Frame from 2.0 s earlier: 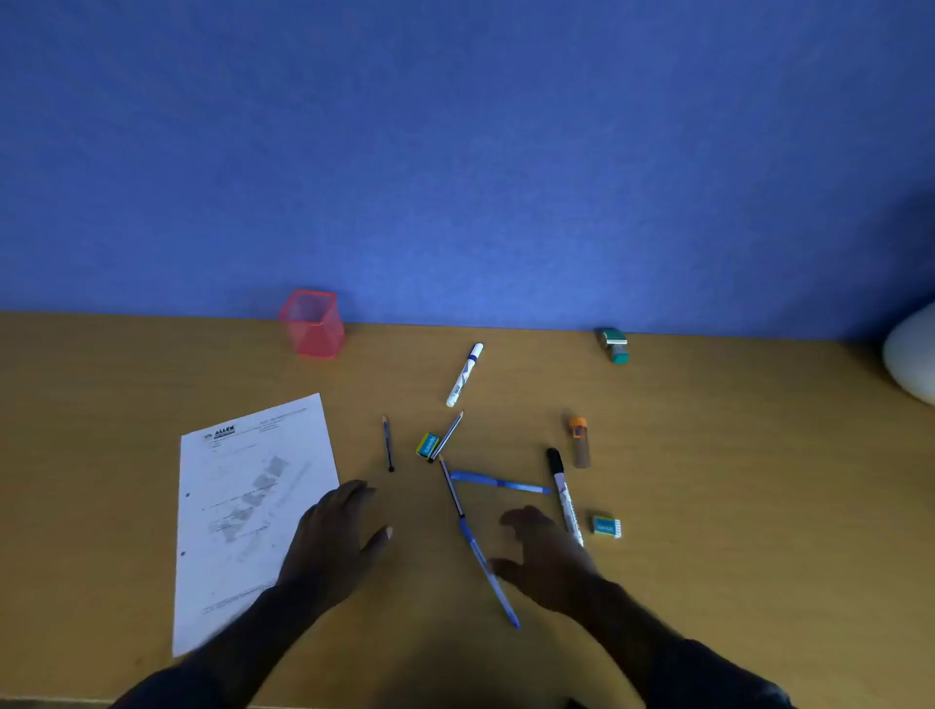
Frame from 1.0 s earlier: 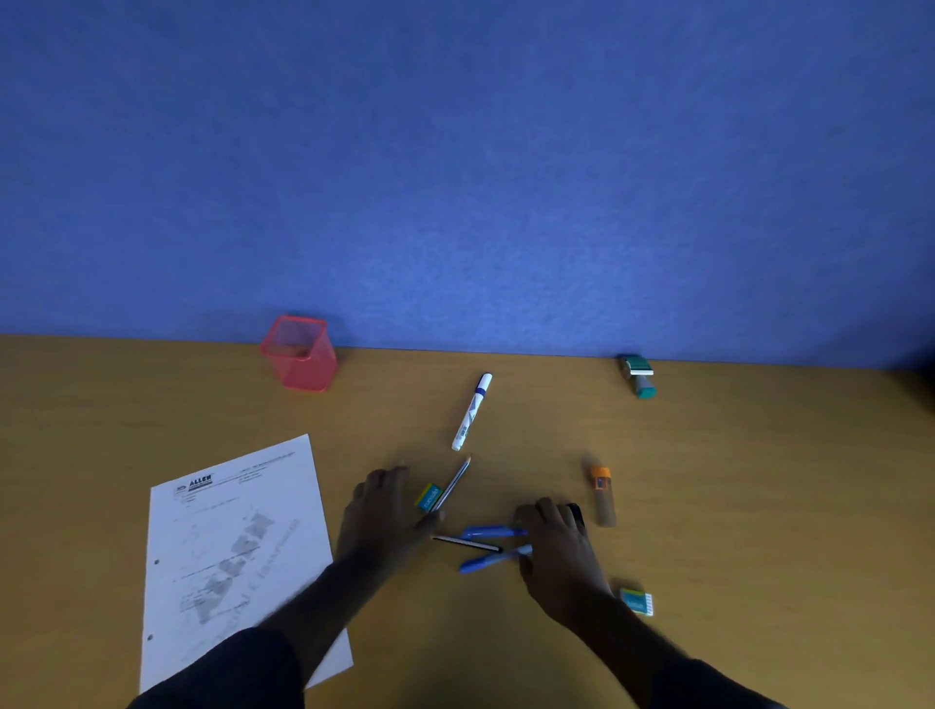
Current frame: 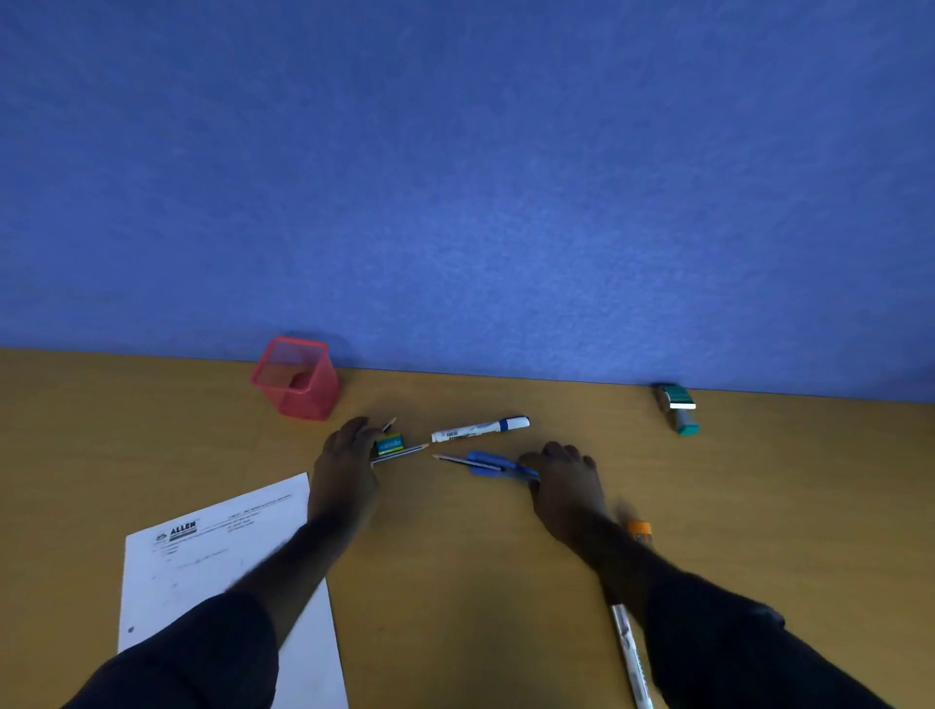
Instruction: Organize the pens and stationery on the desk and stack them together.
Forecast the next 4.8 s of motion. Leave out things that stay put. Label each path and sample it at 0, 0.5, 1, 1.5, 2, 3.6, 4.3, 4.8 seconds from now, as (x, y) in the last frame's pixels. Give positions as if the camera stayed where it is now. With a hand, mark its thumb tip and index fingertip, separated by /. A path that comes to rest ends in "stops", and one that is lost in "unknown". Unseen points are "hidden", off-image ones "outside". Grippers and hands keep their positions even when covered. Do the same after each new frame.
white marker with black cap: (627, 646) (627, 646) (627, 646) (627, 646) (627, 646) (492, 526) hidden hidden
white marker with blue band: (481, 428) (478, 394) (479, 394) (447, 389) (442, 378) stops
blue ballpoint pen: (505, 472) (481, 437) (486, 443) (439, 433) (432, 406) stops
blue ballpoint pen: (505, 463) (479, 427) (487, 424) (450, 404) (454, 388) stops
short dark pencil: (384, 427) (380, 433) (375, 391) stops
short striped pencil: (400, 453) (397, 446) (426, 422) (421, 410) stops
striped pencil: (467, 462) (441, 424) (448, 410) (446, 410) hidden (446, 396) (446, 396) hidden
eraser in teal and yellow sleeve: (389, 444) (387, 437) (397, 414) (394, 398) stops
clear tube with orange cap: (640, 534) (640, 534) (640, 534) (640, 534) (640, 534) (591, 498) (483, 410) (483, 408)
left hand: (359, 468)/(378, 434) (369, 475)/(368, 447) (380, 431)/(390, 405) (399, 479)/(395, 443) (459, 458)/(444, 424) (477, 519)/(475, 510) unknown
right hand: (535, 473)/(516, 453) (500, 440)/(489, 414) (545, 469)/(562, 431) (484, 435)/(481, 412) (574, 488)/(560, 457) (611, 518)/(605, 495) (511, 415)/(498, 396) (570, 464)/(570, 439)

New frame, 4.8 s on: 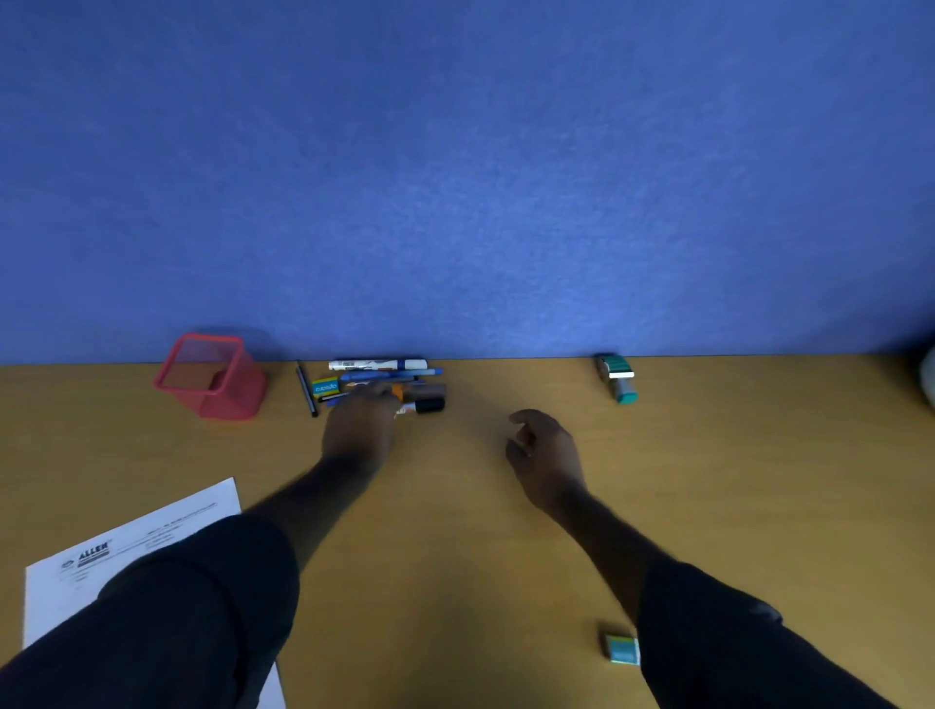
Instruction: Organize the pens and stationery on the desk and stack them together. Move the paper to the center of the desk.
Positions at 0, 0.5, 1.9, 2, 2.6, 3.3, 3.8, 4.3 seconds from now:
printed paper sheet: (131, 548) (131, 548) (248, 618) (254, 614) (276, 611) (266, 611) (264, 601) (468, 584)
eraser in teal and yellow sleeve: (622, 649) (622, 649) (443, 439) (438, 420) (428, 409) stops
right hand: (511, 443)/(511, 417) (563, 543)/(582, 521) (454, 439)/(453, 428) (443, 432)/(450, 416) (356, 571)/(371, 568) (294, 639)/(342, 567) (346, 604)/(360, 595) (555, 613)/(557, 619)

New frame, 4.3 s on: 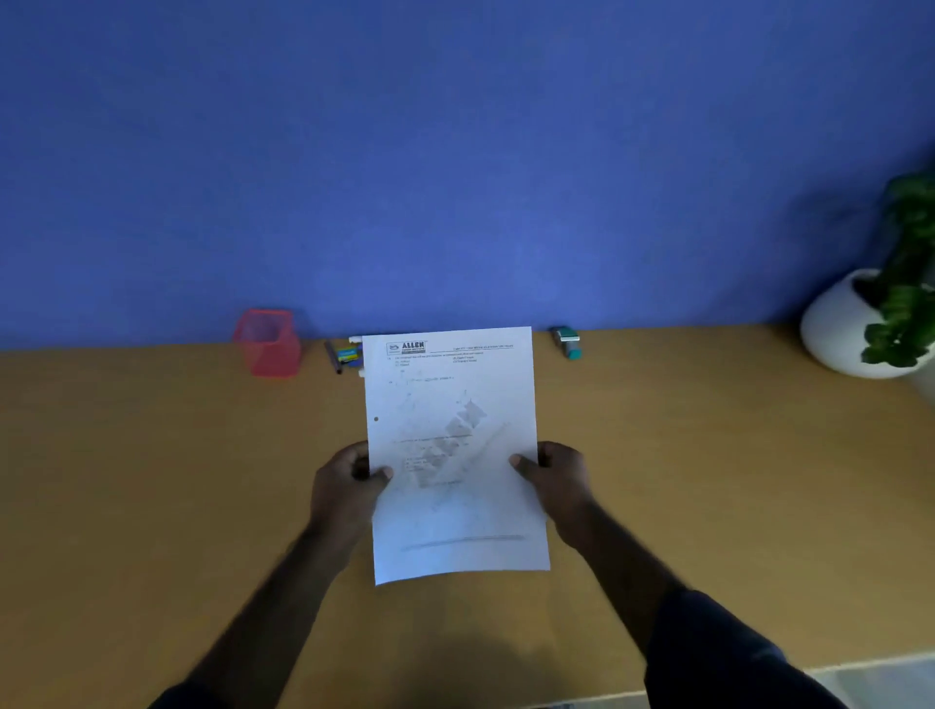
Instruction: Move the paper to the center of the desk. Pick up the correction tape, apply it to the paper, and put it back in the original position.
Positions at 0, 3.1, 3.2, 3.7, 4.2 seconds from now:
printed paper sheet: (454, 453) (484, 498) stops
green and grey correction tape: (568, 342) (565, 338) (564, 340) (558, 407) (563, 511)
left hand: (388, 471)/(388, 451) (388, 435)/(376, 399) stops
right hand: (513, 460)/(516, 466) (569, 356)/(566, 353) (566, 358)/(565, 352) (561, 408)/(561, 407) (566, 509)/(566, 507)

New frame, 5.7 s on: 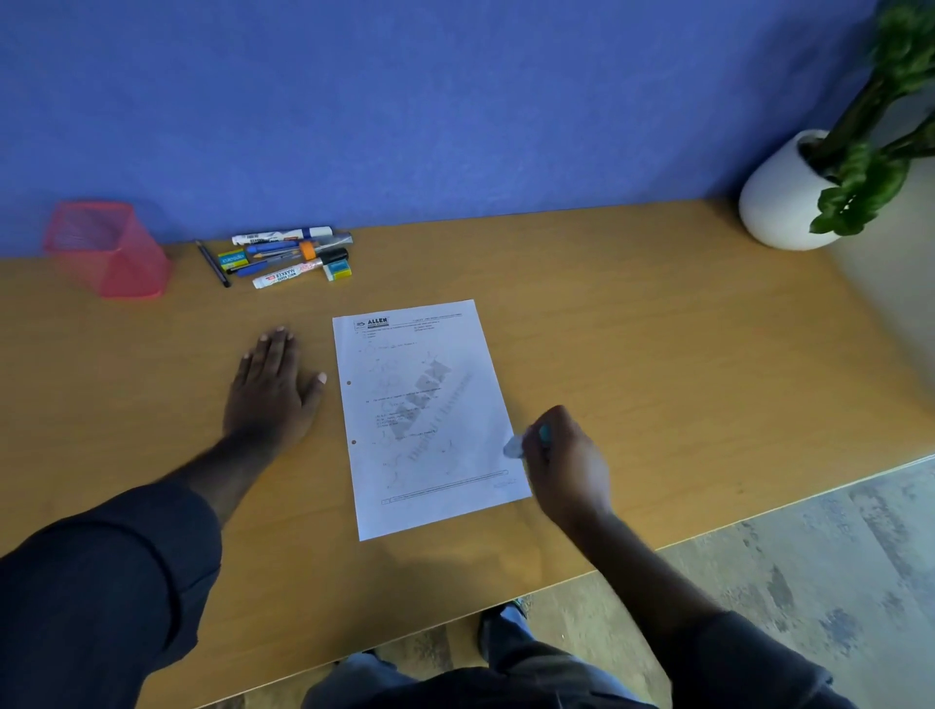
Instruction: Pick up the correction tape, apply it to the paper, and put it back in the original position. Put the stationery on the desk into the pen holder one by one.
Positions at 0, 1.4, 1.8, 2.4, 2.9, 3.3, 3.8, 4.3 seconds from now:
green and grey correction tape: (529, 443) (507, 244) (502, 230) stops
left hand: (319, 375)/(287, 334) (318, 328)/(293, 294) unknown
right hand: (532, 430)/(538, 435) (510, 252)/(522, 258) (504, 243)/(511, 244) (486, 282)/(500, 271) (440, 325)/(449, 307) (377, 316)/(378, 299) (315, 264)/(292, 247) (303, 282)/(288, 272)

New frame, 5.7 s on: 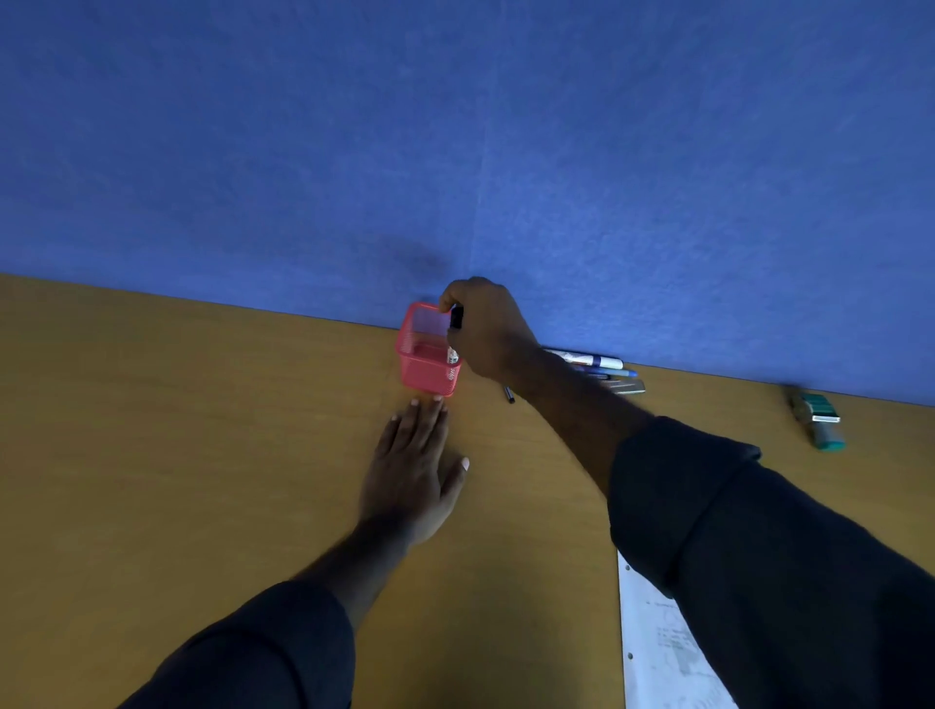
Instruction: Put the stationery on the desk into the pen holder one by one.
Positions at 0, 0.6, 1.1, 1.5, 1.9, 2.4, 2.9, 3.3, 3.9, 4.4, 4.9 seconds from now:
white marker with black cap: (454, 336) (419, 353) stops
white marker with blue band: (581, 358) (581, 358) (557, 358) (558, 355) (486, 300) (444, 329) (428, 349) stops
blue ballpoint pen: (602, 371) (602, 371) (602, 371) (602, 371) (602, 371) (602, 371) (602, 371) (559, 373) (559, 391) (517, 270) (432, 331)
right hand: (458, 331)/(448, 312) (585, 353)/(574, 345) (586, 383)/(574, 356) (580, 366)/(573, 352) (508, 315)/(496, 289) (441, 335)/(441, 329) (468, 327)/(458, 311) (568, 400)/(563, 359) (554, 402)/(554, 385) (520, 260)/(526, 224) (439, 345)/(430, 329)

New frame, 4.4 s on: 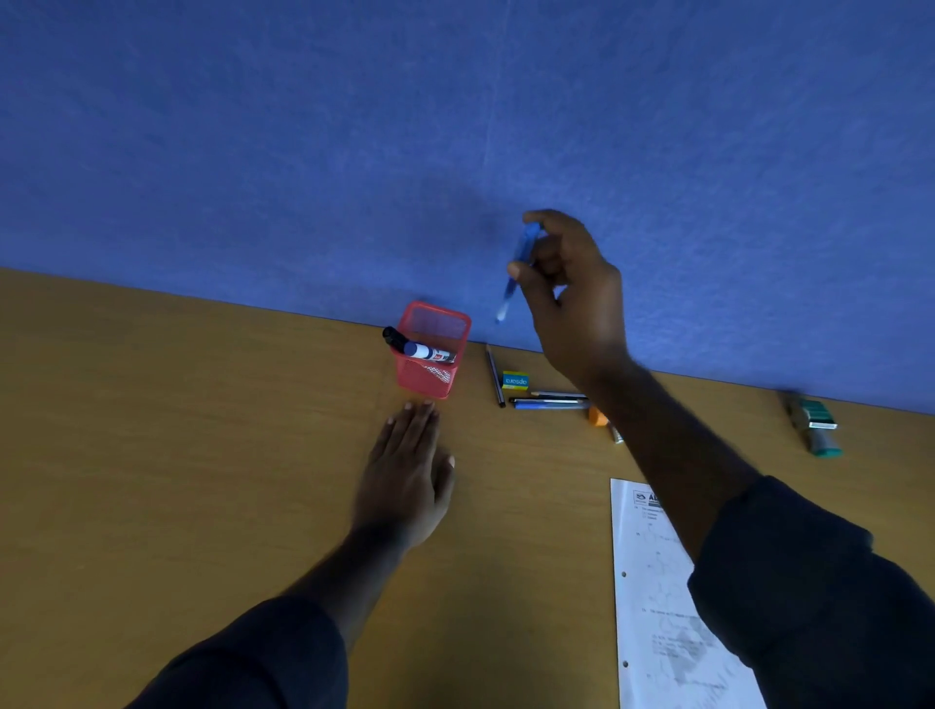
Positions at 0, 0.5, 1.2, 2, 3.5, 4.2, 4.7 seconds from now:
blue ballpoint pen: (517, 272) (428, 332) (431, 349) stops
eraser in teal and yellow sleeve: (514, 380) (514, 380) (514, 380) (514, 380) (518, 341) (441, 323) hidden
clear tube with orange cap: (599, 417) (599, 417) (593, 417) (589, 417) hidden hidden (569, 421)
right hand: (521, 262)/(528, 225) (436, 347)/(428, 330) (593, 409)/(595, 373) (611, 436)/(610, 396) (513, 357)/(523, 321) (436, 325)/(431, 307) (533, 334)/(524, 329)

